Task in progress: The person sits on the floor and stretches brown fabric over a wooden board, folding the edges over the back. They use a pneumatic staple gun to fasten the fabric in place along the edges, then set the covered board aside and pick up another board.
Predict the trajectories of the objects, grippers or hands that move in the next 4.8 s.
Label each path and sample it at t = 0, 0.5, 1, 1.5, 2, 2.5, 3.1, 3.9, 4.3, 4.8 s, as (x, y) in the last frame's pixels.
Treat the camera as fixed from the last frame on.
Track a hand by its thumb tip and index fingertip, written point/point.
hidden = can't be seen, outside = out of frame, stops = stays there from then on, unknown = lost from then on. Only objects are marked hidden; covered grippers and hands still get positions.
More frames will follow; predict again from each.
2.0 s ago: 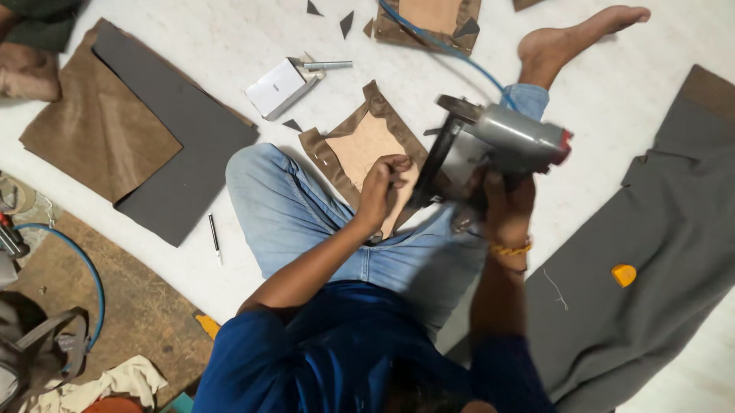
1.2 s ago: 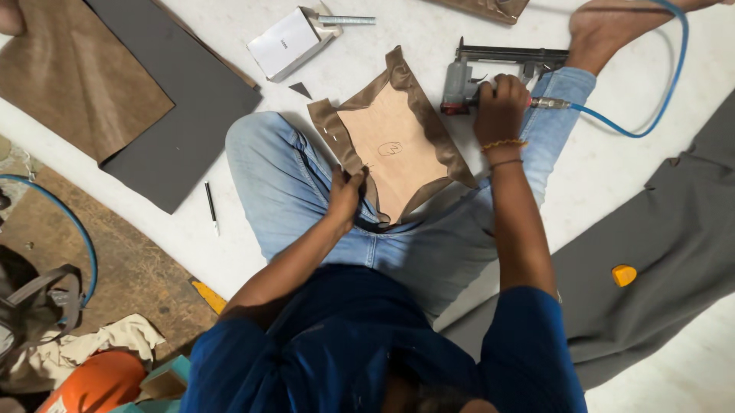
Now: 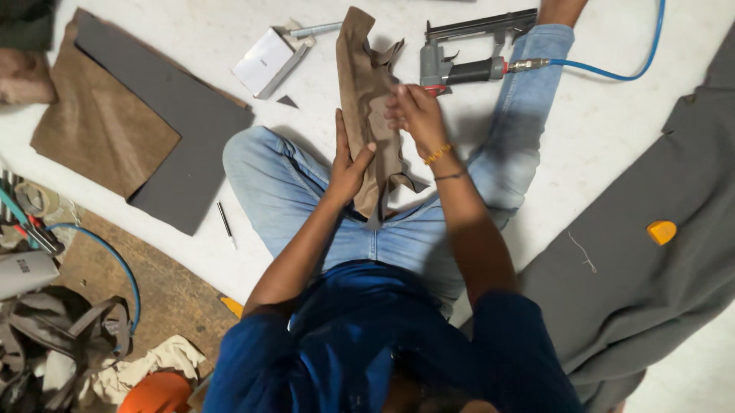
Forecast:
pneumatic staple gun: (471, 54) (471, 54) (471, 54) (471, 54) (471, 54) (471, 54) (471, 54) (436, 33) (395, 64) (388, 85)
wooden board covered in brown fabric: (370, 115) (405, 97) (389, 93) (370, 90) (376, 89) (374, 83) (362, 77) (358, 81) (348, 92) (345, 105)
left hand: (377, 141)/(339, 101) (395, 108)/(379, 79) (362, 46)/(376, 36) (363, 52)/(346, 17) (367, 22)/(378, 7) (396, 66)/(395, 10) (354, 96)/(369, 48) (340, 106)/(356, 47) (335, 108)/(349, 48) (333, 108)/(336, 79)
right hand: (396, 79)/(388, 82) (413, 12)/(398, 30) (389, 6)/(388, 25) (372, 18)/(364, 21) (413, 14)/(399, 19) (414, 4)/(396, 19) (383, 4)/(375, 22) (443, 50)/(456, 36) (406, 84)/(415, 76) (396, 108)/(400, 91)

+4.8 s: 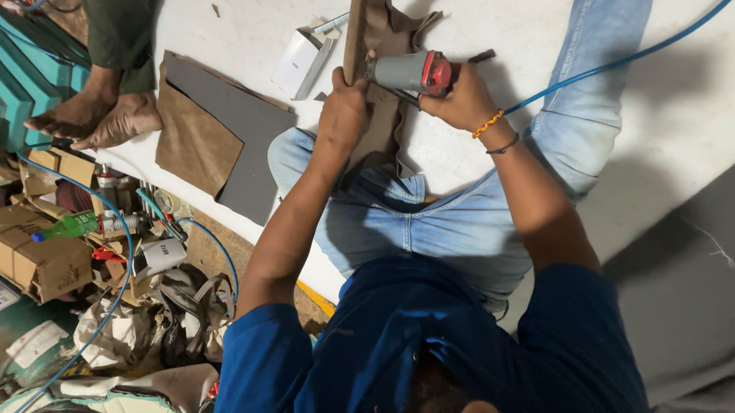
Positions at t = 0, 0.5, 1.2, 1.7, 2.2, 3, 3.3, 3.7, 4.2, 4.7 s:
pneumatic staple gun: (423, 75) (479, 9) (478, 27) (478, 27) (478, 27) (478, 27) (478, 27) (478, 27) (428, 22) (383, 68)
wooden board covered in brown fabric: (377, 103) (347, 76) (375, 75) (375, 80) (367, 79) (355, 83) (352, 75) (339, 72) (341, 66) (338, 66)
left hand: (366, 108)/(366, 81) (345, 104)/(326, 42) (389, 108)/(356, 63) (370, 102)/(358, 67) (356, 98)/(349, 63) (343, 102)/(335, 64) (353, 100)/(345, 59) (341, 127)/(325, 70) (336, 124)/(329, 69) (339, 120)/(332, 77)
right hand: (422, 100)/(426, 81) (461, 33)/(454, 13) (393, 63)/(380, 71) (391, 80)/(383, 92) (383, 65)/(373, 78) (376, 85)/(374, 99) (378, 89)/(373, 93) (381, 82)/(391, 80) (437, 42)/(442, 4) (394, 84)/(398, 63)

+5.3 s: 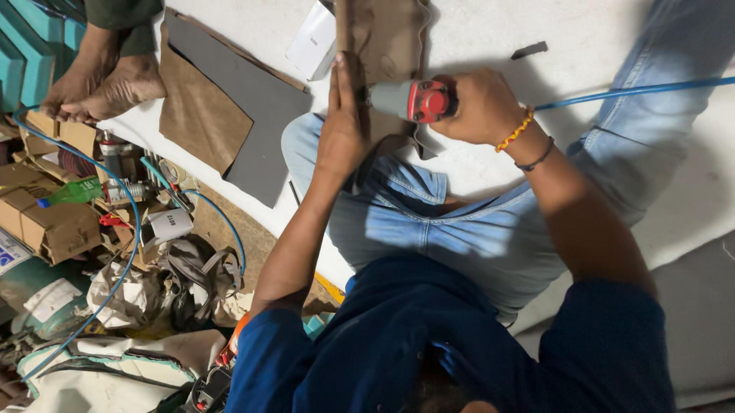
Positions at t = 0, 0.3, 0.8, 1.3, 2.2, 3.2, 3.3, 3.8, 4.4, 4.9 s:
pneumatic staple gun: (423, 100) (488, 7) outside stops
wooden board covered in brown fabric: (379, 63) (387, 74) (428, 91) (412, 79) (456, 119) (414, 86) (413, 84) (425, 90) (438, 95) (438, 101)
left hand: (363, 111)/(336, 57) (389, 110)/(356, 50) (467, 98)/(414, 43) (390, 169)/(394, 117) (473, 81)/(451, 103) outside outside outside outside/(453, 19) outside/(462, 9)
right hand: (432, 118)/(436, 96) (512, 33)/(509, 13) (436, 162)/(451, 136) (438, 149)/(442, 127) (481, 137)/(519, 90) outside outside (470, 12)/outside (480, 31)/outside (485, 17)/outside

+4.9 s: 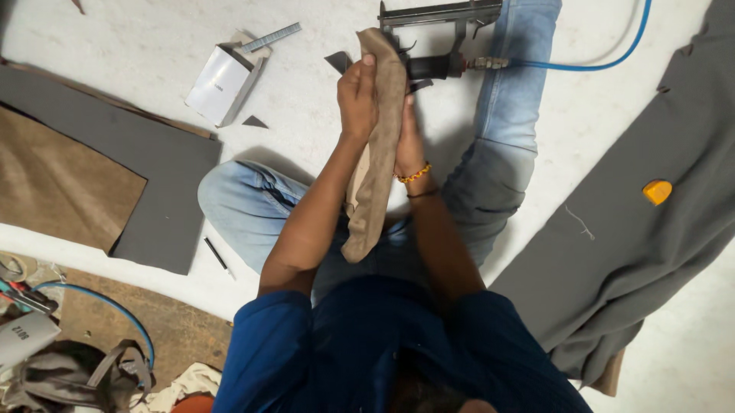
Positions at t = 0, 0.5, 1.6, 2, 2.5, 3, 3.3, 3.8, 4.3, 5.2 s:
pneumatic staple gun: (434, 44) (434, 44) outside (524, 101) (516, 90) (580, 152) (573, 157) stops
wooden board covered in brown fabric: (377, 149) (382, 150) (390, 150) (399, 150) (402, 149) (402, 146) (382, 141) (347, 147) (359, 142) (388, 146)
left hand: (371, 42)/(384, 72) (386, 39)/(390, 77) (430, 71)/(434, 72) (453, 77)/(448, 93) (454, 78)/(451, 86) (458, 107)/(441, 106) (380, 77)/(381, 84) (313, 69)/(336, 91) (337, 68)/(353, 93) (410, 79)/(405, 92)
right hand: (408, 79)/(388, 56) (419, 70)/(386, 53) (530, 18)/outside (536, 131)/(537, 101) (536, 117)/(540, 82) (561, 163)/(573, 144) (559, 155)/(571, 145) (369, 114)/(339, 112) (342, 125)/(353, 67) (458, 139)/(449, 103)

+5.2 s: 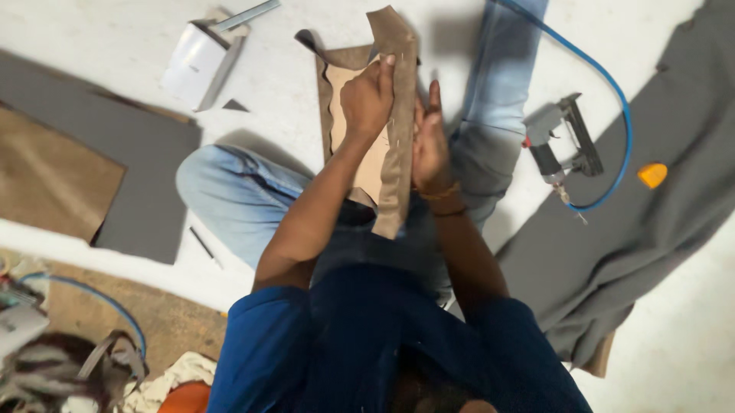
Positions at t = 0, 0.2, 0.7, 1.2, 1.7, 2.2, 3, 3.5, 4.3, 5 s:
pneumatic staple gun: (559, 140) (559, 140) (561, 127) (447, 76) (444, 97) (578, 127) (545, 154) stops
wooden board covered in brown fabric: (370, 126) (374, 122) (374, 115) (369, 121) (371, 121) (377, 116) (341, 165) (375, 161) (387, 157) (347, 156)
left hand: (391, 55)/(387, 70) (411, 58)/(404, 74) (415, 54)/(403, 76) (410, 51)/(404, 66) (414, 52)/(403, 71) (365, 27)/(355, 22) (349, 179)/(316, 145) (412, 177)/(406, 103) (435, 167)/(418, 102) (351, 75)/(365, 57)
right hand: (439, 117)/(431, 81) (535, 111)/(531, 115) (545, 140)/(566, 126) (479, 97)/(477, 75) (471, 113)/(469, 91) (571, 154)/(583, 134) (403, 169)/(396, 152) (465, 113)/(462, 118) (489, 81)/(458, 88) (423, 87)/(395, 86)

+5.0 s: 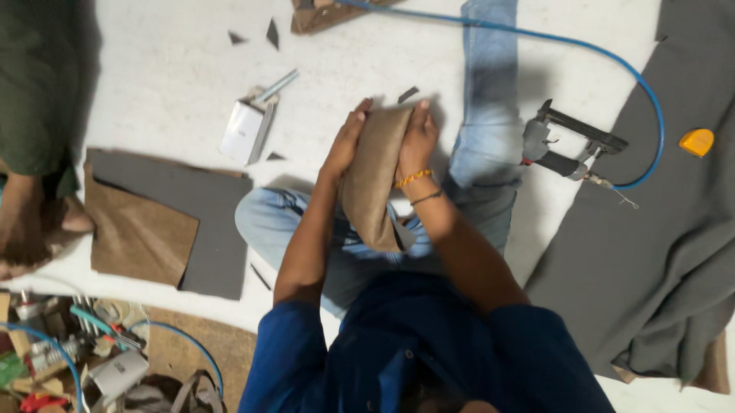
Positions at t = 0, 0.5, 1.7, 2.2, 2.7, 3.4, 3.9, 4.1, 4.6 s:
wooden board covered in brown fabric: (376, 172) (363, 174) (366, 176) (344, 168) (330, 151) (333, 146) (337, 158) (341, 167) (355, 161)
left hand: (367, 106)/(377, 91) (378, 165)/(387, 147) (390, 196)/(393, 186) (370, 170)/(356, 98) (342, 154)/(364, 80) (342, 158)/(370, 94) (402, 124)/(386, 105) (408, 120)/(390, 109) (398, 118)/(382, 112)
right hand: (428, 100)/(405, 107) (424, 151)/(429, 142) (412, 205)/(420, 203) (370, 126)/(370, 132) (380, 118)/(370, 118) (381, 124)/(382, 134) (396, 128)/(390, 131) (397, 132)/(388, 134) (544, 148)/(563, 145)

